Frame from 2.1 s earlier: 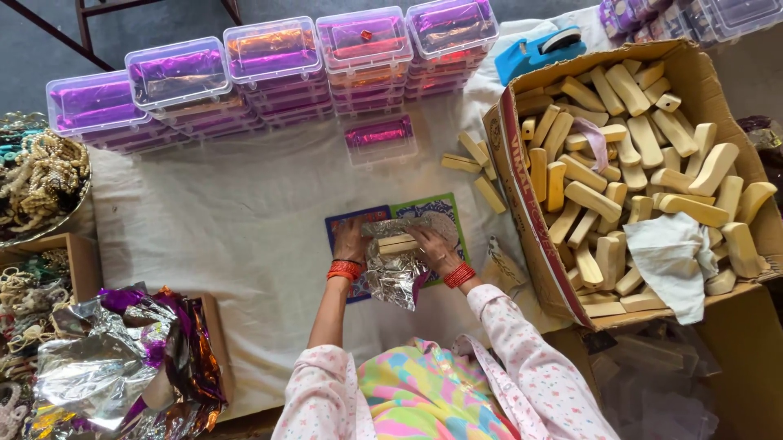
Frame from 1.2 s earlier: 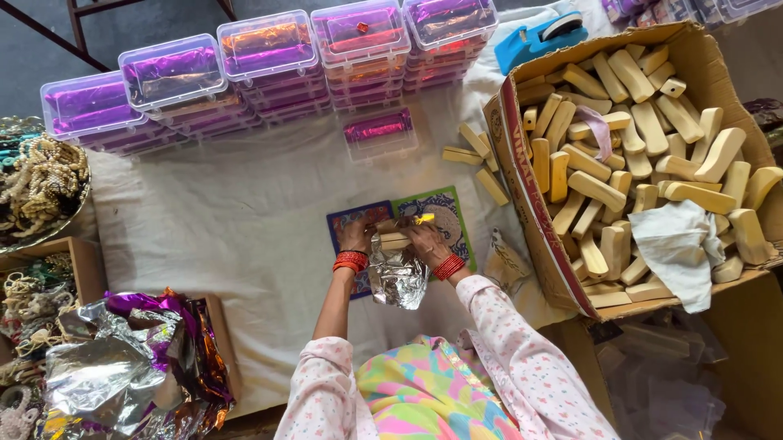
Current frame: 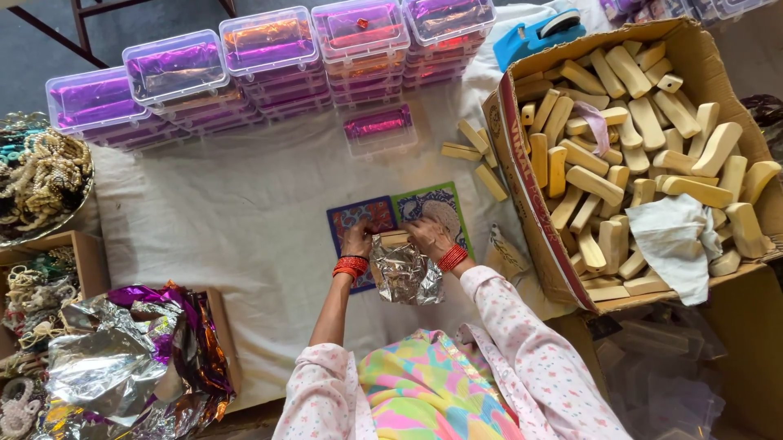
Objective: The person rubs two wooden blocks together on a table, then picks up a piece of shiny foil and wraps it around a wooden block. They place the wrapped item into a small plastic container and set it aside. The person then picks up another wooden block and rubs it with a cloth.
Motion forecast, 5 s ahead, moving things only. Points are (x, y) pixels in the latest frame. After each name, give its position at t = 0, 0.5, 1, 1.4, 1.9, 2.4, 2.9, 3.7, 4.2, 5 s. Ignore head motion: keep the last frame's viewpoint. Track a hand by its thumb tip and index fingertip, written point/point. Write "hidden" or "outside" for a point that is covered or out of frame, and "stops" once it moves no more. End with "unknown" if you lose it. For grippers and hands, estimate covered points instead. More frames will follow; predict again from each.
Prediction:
left hand: (368, 231)/(373, 228) (396, 226)/(396, 229) (398, 232)/(396, 232) (394, 231)/(393, 235) (393, 249)/(396, 236) (397, 251)/(399, 242) (398, 251)/(402, 235) (393, 249)/(399, 237) stops
right hand: (409, 239)/(401, 224) (410, 238)/(401, 229) (411, 242)/(401, 231) (397, 296)/(386, 271) (391, 307)/(379, 284) (398, 323)/(386, 300) (402, 328)/(386, 305) (418, 249)/(406, 235) (418, 250)/(409, 237) (415, 256)/(405, 242)

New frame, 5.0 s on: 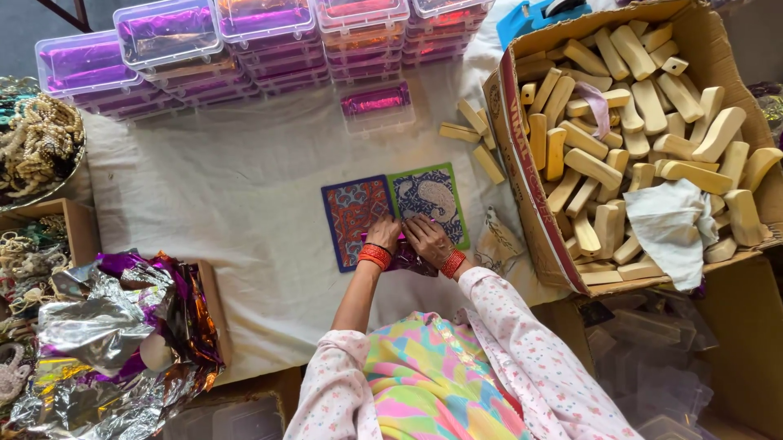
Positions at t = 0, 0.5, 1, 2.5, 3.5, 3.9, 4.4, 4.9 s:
left hand: (394, 234)/(395, 224) (394, 234)/(396, 229) (395, 234)/(397, 228) (401, 247)/(402, 238) (396, 254)/(402, 247) (391, 242)/(393, 240) (394, 251)/(392, 249) (388, 266)/(393, 259)
right hand: (411, 237)/(403, 223) (421, 242)/(427, 213) (410, 238)/(405, 222) (409, 256)/(410, 241) (413, 247)/(409, 238) (412, 248)/(407, 241) (414, 255)/(409, 246) (411, 260)/(402, 255)

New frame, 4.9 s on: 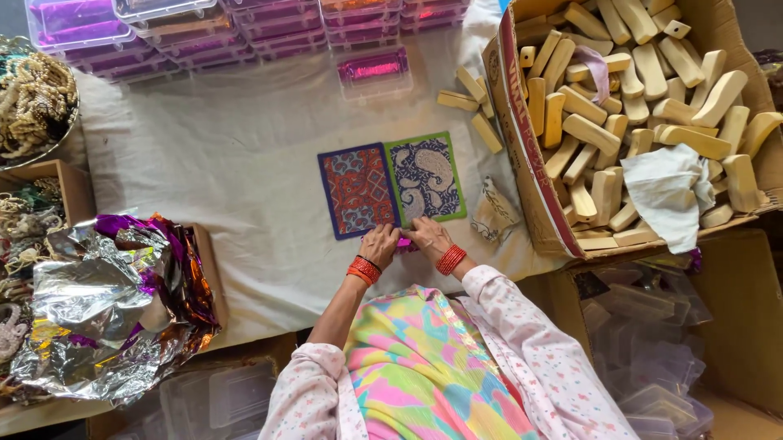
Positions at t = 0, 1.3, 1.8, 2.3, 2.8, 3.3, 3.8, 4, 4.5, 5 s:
purple and silver foil sheet: (404, 243) (400, 251) (404, 253) (400, 258) (400, 262) (403, 248) (397, 219) (398, 215) (392, 184) (393, 183)
clear lidded plastic container: (374, 73) (374, 73) (374, 73) (374, 73) (374, 129) (398, 180) (402, 178) (402, 173) (405, 166) (406, 164)
left hand: (390, 243)/(395, 235) (393, 262)/(389, 249) (384, 258)/(386, 249) (382, 265)/(383, 251) (379, 267)/(383, 258) (390, 266)/(384, 245) (385, 233)/(387, 222) (384, 225)/(384, 214) (390, 187)/(386, 184) (393, 188)/(388, 182)
right hand: (413, 237)/(403, 231) (410, 260)/(405, 255) (405, 141)/(399, 133) (386, 105)/(371, 87) (400, 146)/(392, 133) (424, 208)/(421, 203) (430, 173)/(434, 168) (427, 161)/(431, 155) (407, 199)/(412, 154) (409, 184)/(403, 168)

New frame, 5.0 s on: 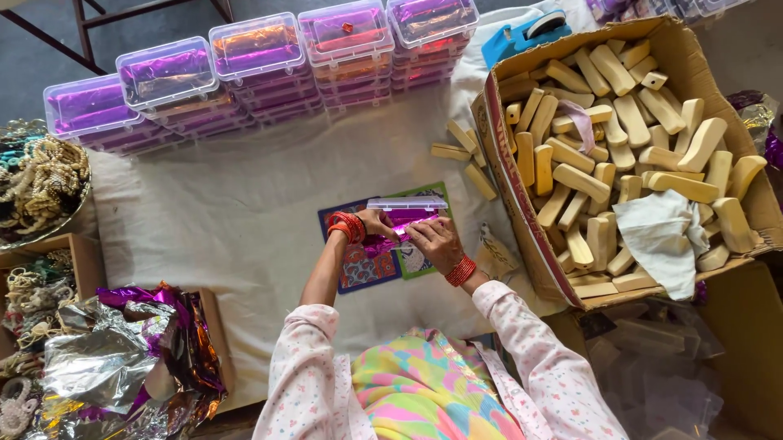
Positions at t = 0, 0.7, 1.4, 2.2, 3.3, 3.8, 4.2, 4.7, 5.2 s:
purple and silver foil sheet: (396, 237) (397, 236) (406, 239) (414, 237) (403, 239) (412, 236) (414, 236) (288, 252) (41, 146)
clear lidded plastic container: (407, 222) (410, 223) (412, 226) (412, 223) (402, 230) (410, 227) (414, 228) (283, 243) (29, 139)
left hand: (396, 240)/(392, 233) (392, 223)/(395, 214) (395, 239)/(395, 240) (394, 255)/(395, 243) (383, 264)/(373, 250) (378, 236)/(375, 240) (395, 239)/(382, 242) (265, 274)/(258, 274) (23, 168)/(18, 178)
right hand: (412, 239)/(405, 225) (414, 238)/(412, 230) (415, 241)/(413, 236) (456, 251)/(453, 234) (429, 259)/(432, 229) (431, 270)/(453, 242) (428, 275)/(443, 245) (429, 246)/(445, 223) (418, 232)/(436, 214)

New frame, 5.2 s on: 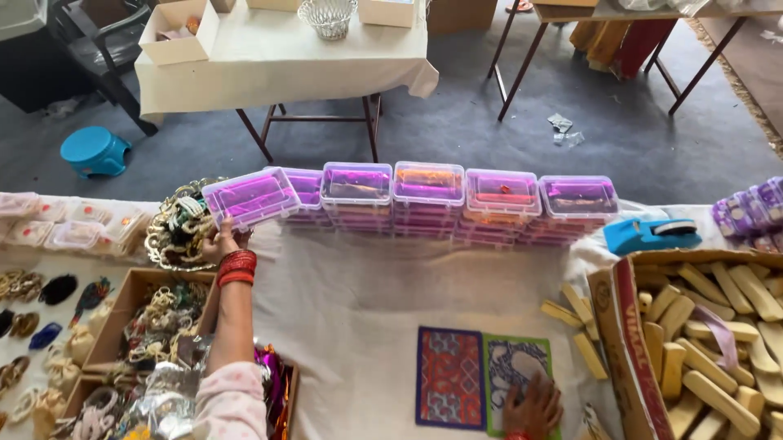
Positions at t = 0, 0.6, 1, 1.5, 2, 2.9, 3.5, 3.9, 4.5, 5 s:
purple and silver foil sheet: (254, 205) (283, 189) (286, 189) (282, 173) stops
clear lidded plastic container: (251, 198) (283, 184) (286, 184) (282, 169) stops
pale wooden block: (576, 302) (576, 302) (576, 302) (576, 302) (576, 302) (576, 302) (569, 302) (517, 352) (507, 358) (507, 358)
pale wooden block: (590, 356) (590, 356) (590, 356) (590, 356) (590, 356) (564, 324) (545, 341) (532, 353) (520, 366) (520, 366)
paisley mat with green border: (521, 386) (521, 386) (521, 386) (521, 386) (521, 386) (521, 386) (521, 386) (521, 386) (518, 374) (509, 375)
left hand: (228, 214)/(217, 219) (248, 192)/(251, 196) (251, 192)/(255, 199) (361, 291)/(345, 282) outside/(469, 415) outside outside outside (422, 396)/(415, 376) (411, 368)/(406, 363)
right hand: (517, 382)/(540, 370) (521, 387)/(546, 372) (522, 387)/(547, 372) (511, 374)/(535, 363) (578, 400)/(572, 386) (579, 340)/(577, 314) (581, 304)/(586, 300) (530, 366)/(546, 350) (543, 414)/(551, 396) (535, 394)/(549, 381)

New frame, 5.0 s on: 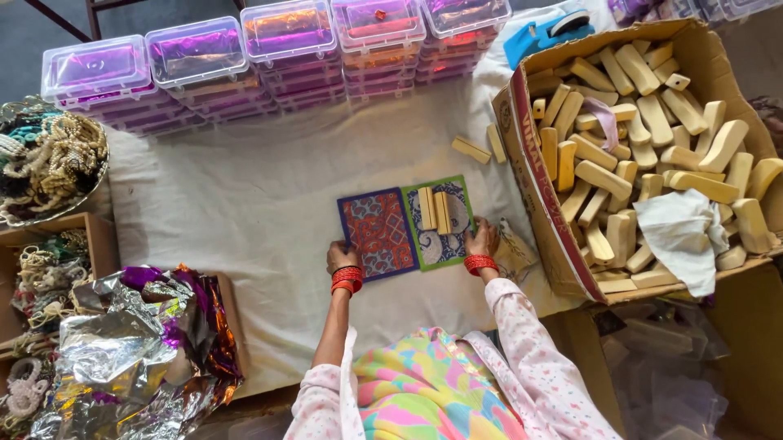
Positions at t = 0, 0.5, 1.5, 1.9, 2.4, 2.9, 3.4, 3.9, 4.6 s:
small off-white rag: (514, 251) (514, 251) (514, 251) (520, 242) (435, 234) (392, 273) (399, 262) (373, 265) (369, 264)
left hand: (350, 246)/(344, 243) (345, 250)/(345, 245) (348, 249)/(344, 247) (342, 253)/(339, 250) (403, 250)/(412, 241) (366, 254)/(392, 235) (375, 261)/(396, 246) (359, 272)/(370, 254) (369, 269)/(354, 240)
right hand: (467, 230)/(476, 216) (474, 223)/(476, 217) (474, 223)/(476, 217) (500, 229)/(513, 207) (446, 244)/(447, 231) (415, 270)/(416, 244) (411, 263)/(406, 254) (434, 216)/(439, 203) (452, 232)/(439, 206)

